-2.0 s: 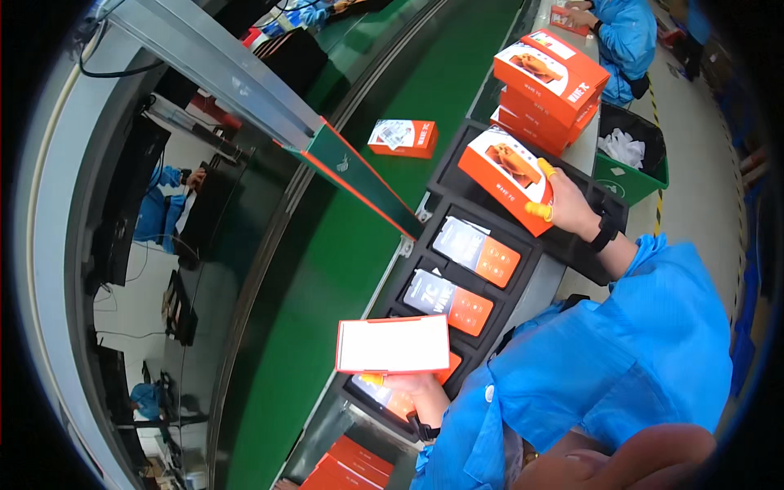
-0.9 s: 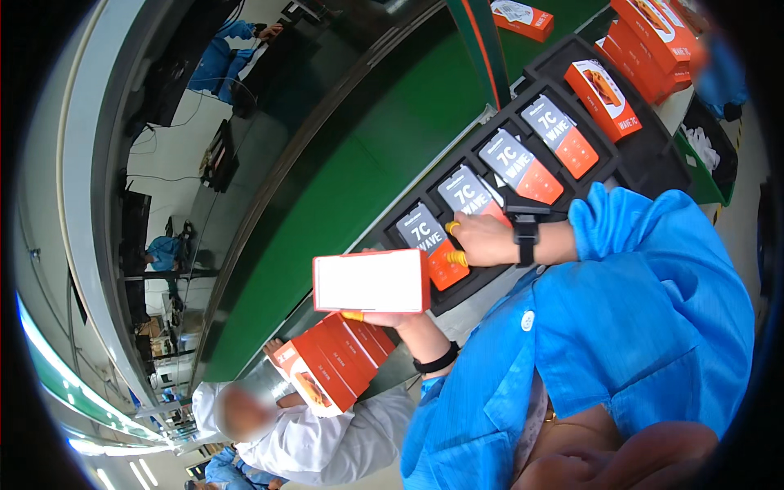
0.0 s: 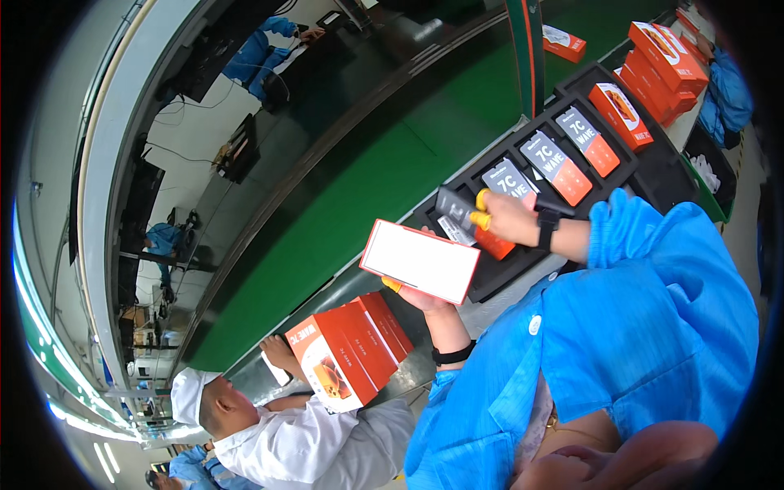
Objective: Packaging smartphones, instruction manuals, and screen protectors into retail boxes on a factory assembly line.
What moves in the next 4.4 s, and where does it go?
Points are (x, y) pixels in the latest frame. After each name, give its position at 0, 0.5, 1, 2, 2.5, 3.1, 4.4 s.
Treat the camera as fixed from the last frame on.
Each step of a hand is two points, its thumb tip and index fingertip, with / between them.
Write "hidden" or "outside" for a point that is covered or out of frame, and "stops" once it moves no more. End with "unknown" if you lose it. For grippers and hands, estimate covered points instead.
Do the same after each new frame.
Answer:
orange and white phone box lid: (620, 115) (620, 115) (620, 115) (616, 82) (476, 191) (466, 201) (393, 227)
orange box base with white interior: (419, 261) (471, 249) (467, 245) (444, 254) (472, 222) (453, 226) (395, 240)
smartphone in grey and orange 7C WAVE wrap: (474, 223) (474, 232) (469, 238) (454, 244) hidden hidden hidden
left hand: (384, 270)/(401, 230) (423, 241)/(441, 207) (410, 245)/(427, 209) (408, 255)/(428, 224) (438, 208)/(444, 170) (429, 219)/(428, 195) (365, 246)/(363, 219)
right hand: (472, 212)/(486, 206) (477, 215)/(486, 211) (480, 229)/(481, 215) (613, 105)/(639, 89) (502, 228)/(511, 181) (485, 244)/(485, 190) (469, 221)/(462, 194)

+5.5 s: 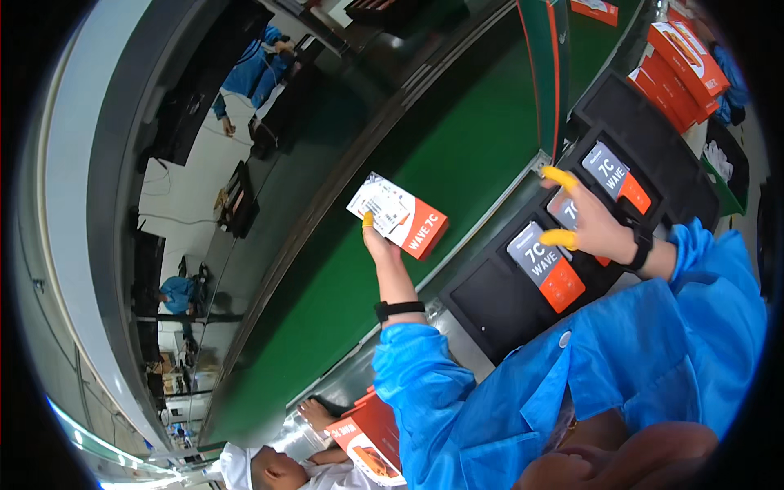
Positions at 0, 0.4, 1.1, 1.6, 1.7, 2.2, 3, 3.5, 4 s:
orange and white phone box lid: (398, 216) (406, 226) (586, 168) stops
white barcode label sheet: (382, 202) (392, 219) (580, 159) stops
orange and white phone box lid: (368, 447) (368, 447) (368, 447) (368, 447) (368, 447) (356, 438) (570, 298) (561, 293) (622, 161)
orange box base with white interior: hidden hidden hidden hidden hidden (354, 428) (540, 317) (536, 317) (506, 321)
left hand: (365, 210)/(373, 197) (385, 214)/(372, 228) (368, 301)/(322, 311) (390, 411)/(348, 434) (387, 422)/(345, 445) (360, 444)/(319, 446) (495, 322)/(489, 288) (501, 313)/(509, 271) (491, 323)/(507, 275)
right hand: (540, 240)/(540, 166) (573, 250)/(580, 200) (608, 253)/(617, 202) (598, 243)/(594, 207) (599, 241)/(594, 206) (601, 259)/(592, 219) (587, 318)/(562, 261) (576, 312)/(553, 255) (630, 184)/(612, 135)

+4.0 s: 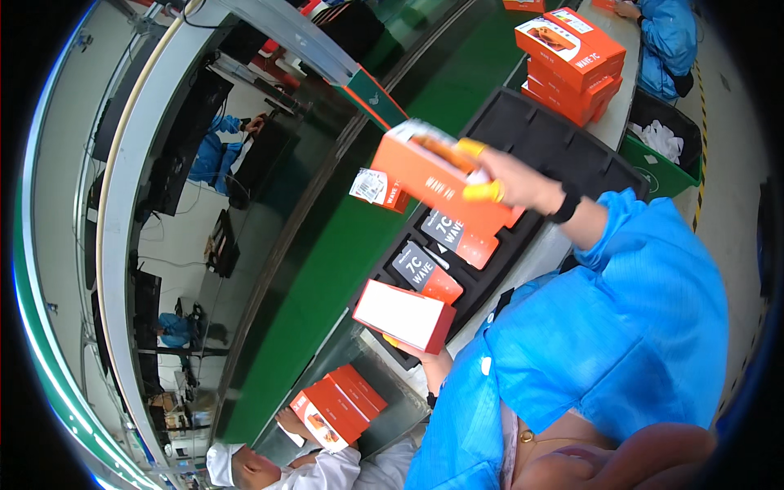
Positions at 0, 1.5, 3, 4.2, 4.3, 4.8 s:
orange and white phone box lid: (443, 175) (551, 148) (551, 148) (561, 140) (562, 139) (388, 290)
orange box base with white interior: (403, 316) (415, 306) (419, 303) (416, 309) stops
smartphone in grey and orange 7C WAVE wrap: (426, 274) (410, 281) (404, 312) (407, 309) (407, 308) (402, 315)
left hand: (387, 317)/(403, 280) (395, 318)/(400, 298) stops
right hand: (465, 191)/(456, 153) (430, 270)/(443, 257) (430, 295)/(429, 285) (561, 147)/(574, 123) (559, 143)/(574, 122) (416, 297)/(400, 248)

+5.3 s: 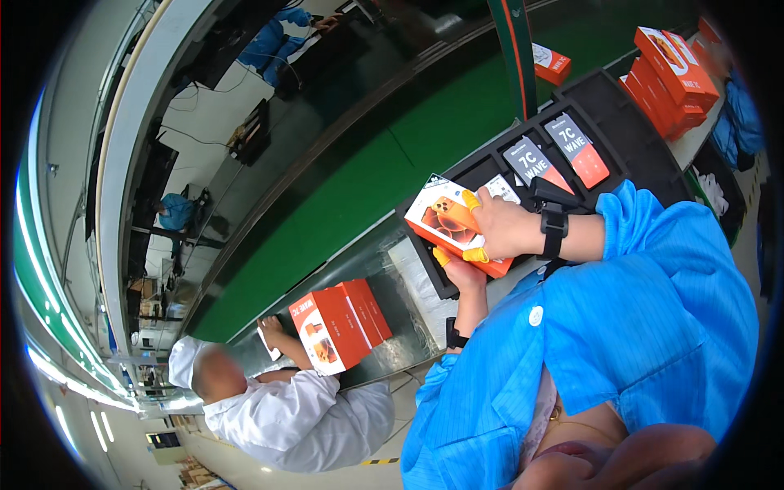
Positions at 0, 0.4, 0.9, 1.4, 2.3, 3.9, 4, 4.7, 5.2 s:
orange and white phone box lid: (456, 224) (458, 220) (460, 215) (463, 223) (378, 162) (509, 83) stops
orange box base with white interior: (453, 243) (453, 240) (448, 241) (449, 250) (381, 188) hidden hidden hidden hidden
white barcode label sheet: (501, 190) (501, 190) (501, 190) (501, 190) (472, 140) (522, 81) stops
orange and white phone box lid: (317, 333) (317, 333) (317, 333) (317, 333) (317, 333) (317, 333) (317, 333) (484, 255) (471, 219)
orange box base with white interior: hidden hidden hidden hidden hidden hidden hidden (487, 264) (469, 240)
left hand: (435, 243)/(441, 220) (430, 248)/(444, 223) (432, 242)/(438, 231) (427, 245)/(420, 232) (359, 174)/(362, 173) (328, 316)/(281, 316) (323, 328)/(276, 326) (466, 282)/(460, 229) (455, 242)/(449, 221)
right hand: (489, 247)/(490, 220) (482, 246)/(482, 226) (472, 255)/(479, 231) (472, 236)/(471, 201) (485, 179)/(485, 163) (516, 241)/(505, 208) (518, 244)/(506, 212) (517, 260)/(489, 227) (498, 244)/(495, 187)

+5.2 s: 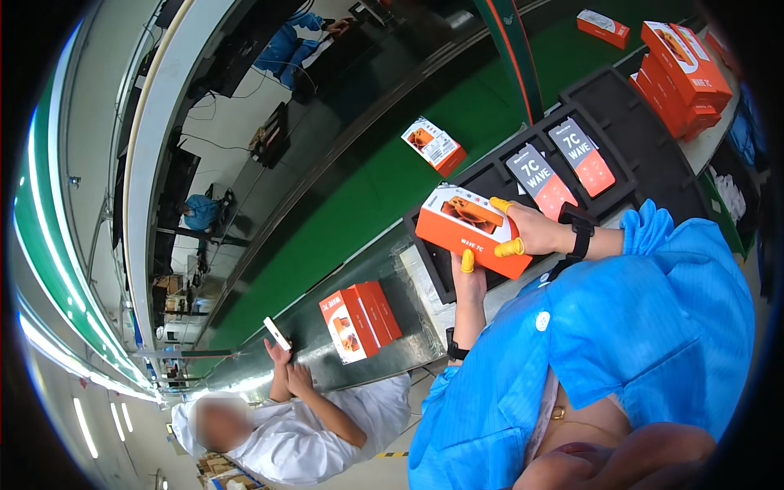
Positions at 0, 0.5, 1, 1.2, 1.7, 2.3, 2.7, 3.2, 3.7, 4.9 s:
orange and white phone box lid: (472, 228) (471, 228) (470, 224) (494, 204) (648, 143) (651, 148) (651, 148) (651, 148) (651, 148) (653, 136)
orange box base with white interior: (470, 247) (468, 251) (466, 253) (477, 248) (461, 250) (469, 240) (475, 238) stops
smartphone in grey and orange 7C WAVE wrap: (540, 181) (540, 181) (540, 181) (540, 181) (540, 181) (535, 185) (532, 187) (477, 231) stops
left hand: (458, 250)/(454, 228) (456, 254)/(461, 226) (456, 256)/(462, 231) (454, 259)/(459, 240) (437, 257)/(451, 226) (443, 248)/(450, 230) stops
right hand: (496, 253)/(496, 196) (490, 245)/(489, 192) (490, 235)/(484, 191) (511, 223)/(502, 179) (644, 168)/(666, 144) (548, 196)/(557, 180) (535, 179)/(545, 178) (496, 221)/(494, 214) (506, 225)/(515, 219) (650, 157)/(669, 133)

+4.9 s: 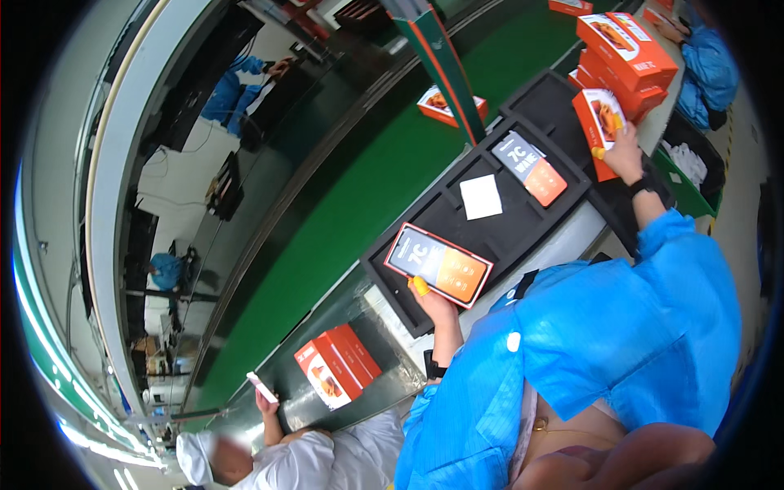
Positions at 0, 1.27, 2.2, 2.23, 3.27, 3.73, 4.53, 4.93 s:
orange and white phone box lid: (601, 129) (426, 261) (430, 260) (428, 261) (342, 213) (340, 223) (348, 207) (348, 207)
orange box base with white interior: (439, 265) (430, 268) (431, 267) (429, 268) (347, 224) (344, 235) hidden hidden
white barcode label sheet: (480, 196) (480, 196) (430, 256) (426, 257) (338, 207) (334, 218) (342, 202) (342, 202)
left hand: (409, 276)/(415, 263) (425, 268)/(419, 259) (416, 268)/(415, 257) (413, 270)/(414, 258) (331, 212)/(331, 205) (330, 227)/(323, 216) (326, 323)/(289, 329) (337, 370)/(309, 378)
right hand: (601, 150)/(618, 122) (447, 286)/(441, 245) (447, 255)/(441, 246) (446, 264)/(439, 253) (540, 234)/(533, 218) (543, 236)/(536, 222) (535, 223)/(527, 210) (531, 223)/(523, 210)

